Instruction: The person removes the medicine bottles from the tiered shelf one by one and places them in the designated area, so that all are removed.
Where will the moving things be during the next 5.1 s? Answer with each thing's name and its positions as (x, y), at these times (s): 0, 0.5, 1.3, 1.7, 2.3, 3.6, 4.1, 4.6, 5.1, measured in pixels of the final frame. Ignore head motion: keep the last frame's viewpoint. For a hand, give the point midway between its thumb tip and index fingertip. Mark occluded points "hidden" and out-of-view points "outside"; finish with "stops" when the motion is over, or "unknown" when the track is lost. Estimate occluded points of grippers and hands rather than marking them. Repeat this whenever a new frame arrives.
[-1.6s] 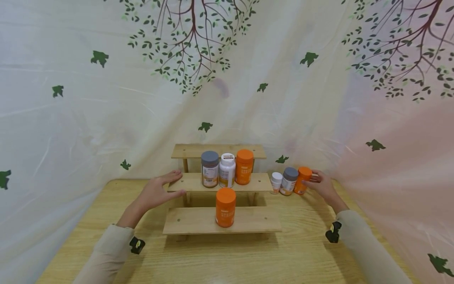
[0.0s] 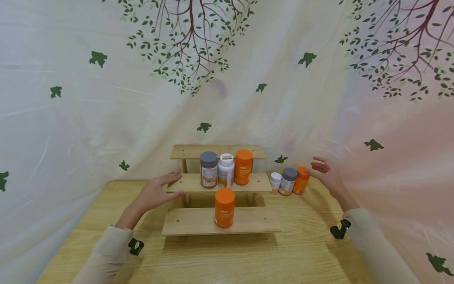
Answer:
orange medicine bottle: (243, 167) (243, 167) (243, 167) (243, 167) (243, 167) (245, 168) (255, 166) (270, 165) (286, 168)
right hand: (311, 163) (296, 150) (253, 155) (246, 160) (244, 162) (247, 162) (258, 160) (273, 158) (287, 162)

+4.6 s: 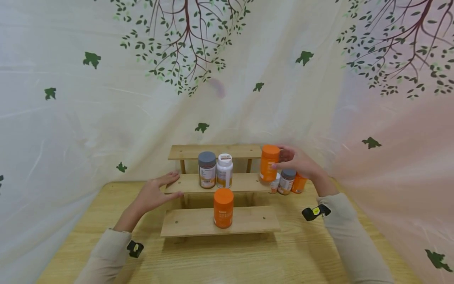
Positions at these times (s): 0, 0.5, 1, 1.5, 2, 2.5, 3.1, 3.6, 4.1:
orange medicine bottle: (269, 164) (285, 167) (287, 174) (284, 180) (282, 184) (280, 188) (279, 191) stops
right hand: (271, 157) (286, 162) (289, 168) (285, 176) (284, 180) (282, 184) (281, 186) stops

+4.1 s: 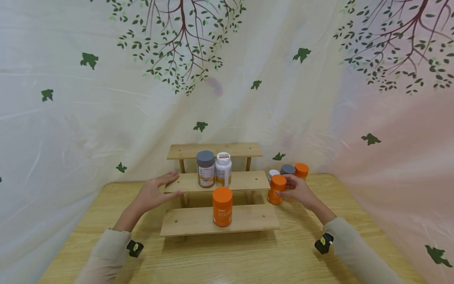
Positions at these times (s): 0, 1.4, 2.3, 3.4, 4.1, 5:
right hand: (278, 185) (283, 179) (273, 166) (234, 165) (225, 166) (229, 169)

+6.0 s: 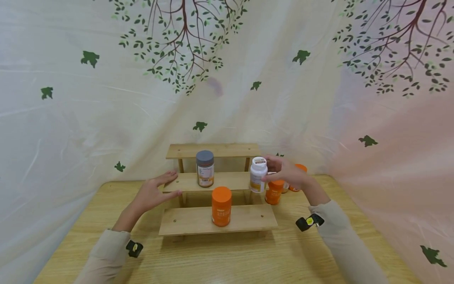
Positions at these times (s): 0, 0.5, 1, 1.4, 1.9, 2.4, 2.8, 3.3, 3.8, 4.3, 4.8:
white medicine bottle with yellow label: (258, 175) (276, 177) (289, 179) (296, 182) (295, 186) (293, 191) (292, 191) (290, 192) stops
right hand: (259, 169) (277, 173) (291, 175) (296, 177) (296, 183) (294, 186) (293, 187) (291, 188) (290, 188) (290, 188) (294, 183)

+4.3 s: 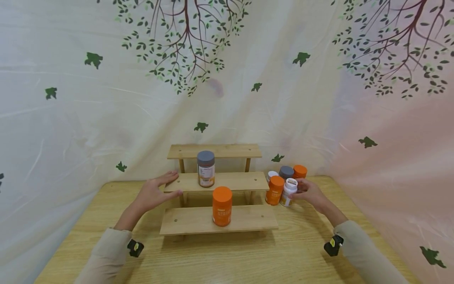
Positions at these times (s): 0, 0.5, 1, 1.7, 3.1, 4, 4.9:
right hand: (290, 188) (294, 184) (296, 173) (273, 163) (221, 158) (211, 162) (206, 163)

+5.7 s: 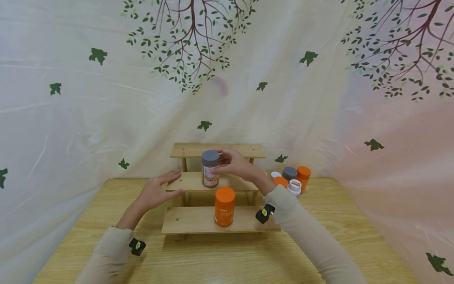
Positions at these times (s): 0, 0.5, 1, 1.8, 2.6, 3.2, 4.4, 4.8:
clear medicine jar with gray lid: (211, 169) (217, 167) (229, 165) (253, 166) (276, 167) (293, 170) (317, 176) (314, 182)
right hand: (211, 163) (217, 162) (229, 158) (253, 158) (276, 160) (292, 161) (317, 170) (314, 176)

